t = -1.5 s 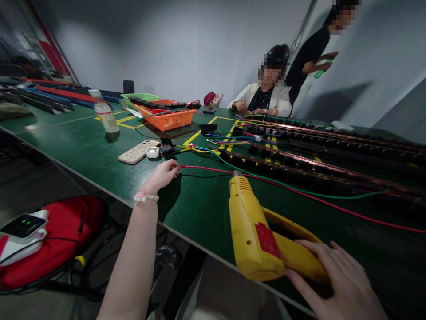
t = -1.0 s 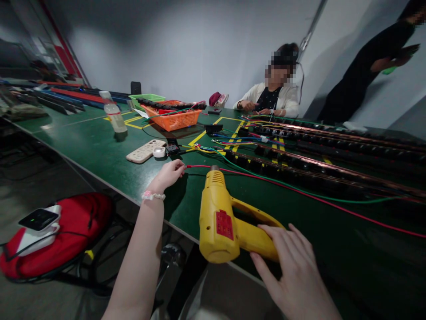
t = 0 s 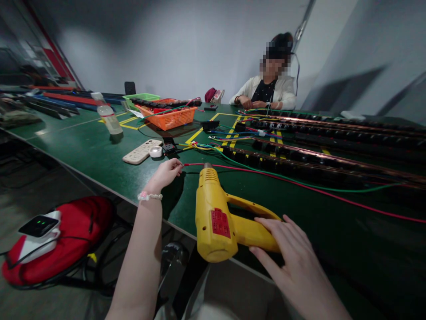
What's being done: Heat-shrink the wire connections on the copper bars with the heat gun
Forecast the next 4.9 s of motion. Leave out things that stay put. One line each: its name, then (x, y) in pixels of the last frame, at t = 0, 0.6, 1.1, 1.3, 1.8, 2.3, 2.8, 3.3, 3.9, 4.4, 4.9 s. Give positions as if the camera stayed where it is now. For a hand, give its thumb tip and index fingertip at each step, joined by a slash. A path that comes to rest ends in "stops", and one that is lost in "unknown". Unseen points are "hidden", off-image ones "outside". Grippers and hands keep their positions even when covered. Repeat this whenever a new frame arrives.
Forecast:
yellow heat gun: (222, 220) (268, 229) (247, 221) (229, 220) (198, 216) (202, 218) (243, 223) (265, 226) (224, 218) (191, 217) (210, 220)
right hand: (253, 244)/(257, 223) (308, 266)/(310, 238) (282, 255)/(286, 231) (261, 248)/(266, 226) (229, 240)/(232, 218) (234, 242)/(237, 218) (280, 258)/(283, 230) (304, 269)/(308, 237) (256, 247)/(259, 224) (225, 241)/(225, 217) (245, 245)/(246, 220)

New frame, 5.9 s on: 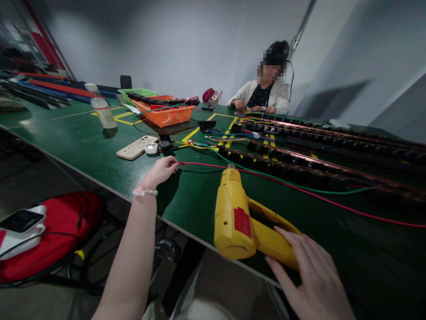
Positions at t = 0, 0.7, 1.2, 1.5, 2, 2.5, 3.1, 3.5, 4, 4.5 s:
yellow heat gun: (240, 219) (190, 210) (189, 211) (214, 216) (257, 226) (241, 219) (193, 212) (188, 211) (227, 220) (263, 229)
right hand: (271, 256)/(277, 230) (220, 236)/(224, 213) (221, 237)/(224, 213) (246, 243)/(249, 220) (290, 259)/(294, 234) (268, 252)/(276, 228) (223, 237)/(225, 213) (219, 236)/(221, 213) (256, 245)/(260, 222) (286, 257)/(296, 238)

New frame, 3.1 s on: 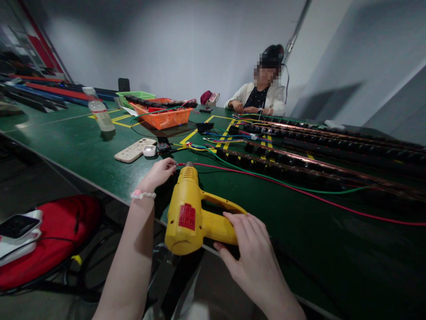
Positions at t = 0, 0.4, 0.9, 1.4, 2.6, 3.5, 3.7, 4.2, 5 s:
yellow heat gun: (191, 214) (186, 214) (225, 222) (260, 230) (185, 213) (262, 232) (270, 233) (253, 224) (184, 214)
right hand: (221, 239)/(223, 215) (217, 238)/(219, 214) (254, 246)/(258, 223) (284, 257)/(293, 238) (215, 236)/(217, 214) (292, 260)/(293, 234) (300, 261)/(302, 236) (275, 256)/(285, 234) (211, 240)/(215, 213)

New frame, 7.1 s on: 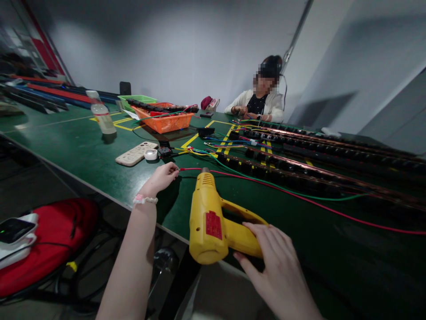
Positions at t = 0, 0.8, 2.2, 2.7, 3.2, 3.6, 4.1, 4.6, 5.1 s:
yellow heat gun: (214, 222) (196, 223) (258, 233) (258, 233) (258, 233) (256, 226) (211, 222) (189, 221) (225, 226)
long red wire: (277, 188) (277, 187) (288, 192) (296, 195) (294, 196) (293, 195) (282, 192) (279, 189) (283, 191)
right hand: (240, 249)/(244, 226) (227, 246)/(229, 221) unknown

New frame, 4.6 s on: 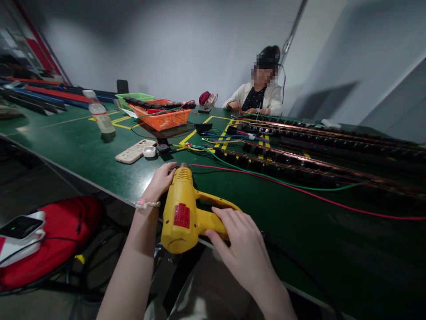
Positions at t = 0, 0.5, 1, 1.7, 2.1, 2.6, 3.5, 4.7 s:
yellow heat gun: (186, 213) (221, 217) (247, 217) (193, 213) (208, 219) (254, 217) (198, 212) (257, 219)
right hand: (209, 229)/(211, 211) (251, 241)/(254, 217) (273, 252)/(280, 226) (224, 236)/(224, 213) (239, 240)/(240, 217) (282, 245)/(287, 225) (228, 233)/(230, 216) (287, 246)/(288, 226)

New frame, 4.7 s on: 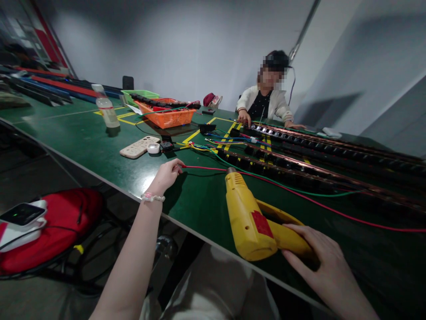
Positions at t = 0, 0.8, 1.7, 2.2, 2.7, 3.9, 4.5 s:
yellow heat gun: (256, 220) (207, 213) (212, 215) (249, 214) (232, 212) (220, 218) (256, 221)
right hand: (284, 247)/(286, 228) (236, 238)/(238, 219) (239, 239)/(243, 217) (274, 243)/(279, 223) (256, 245)/(263, 224) (247, 242)/(250, 220) (289, 234)/(285, 232)

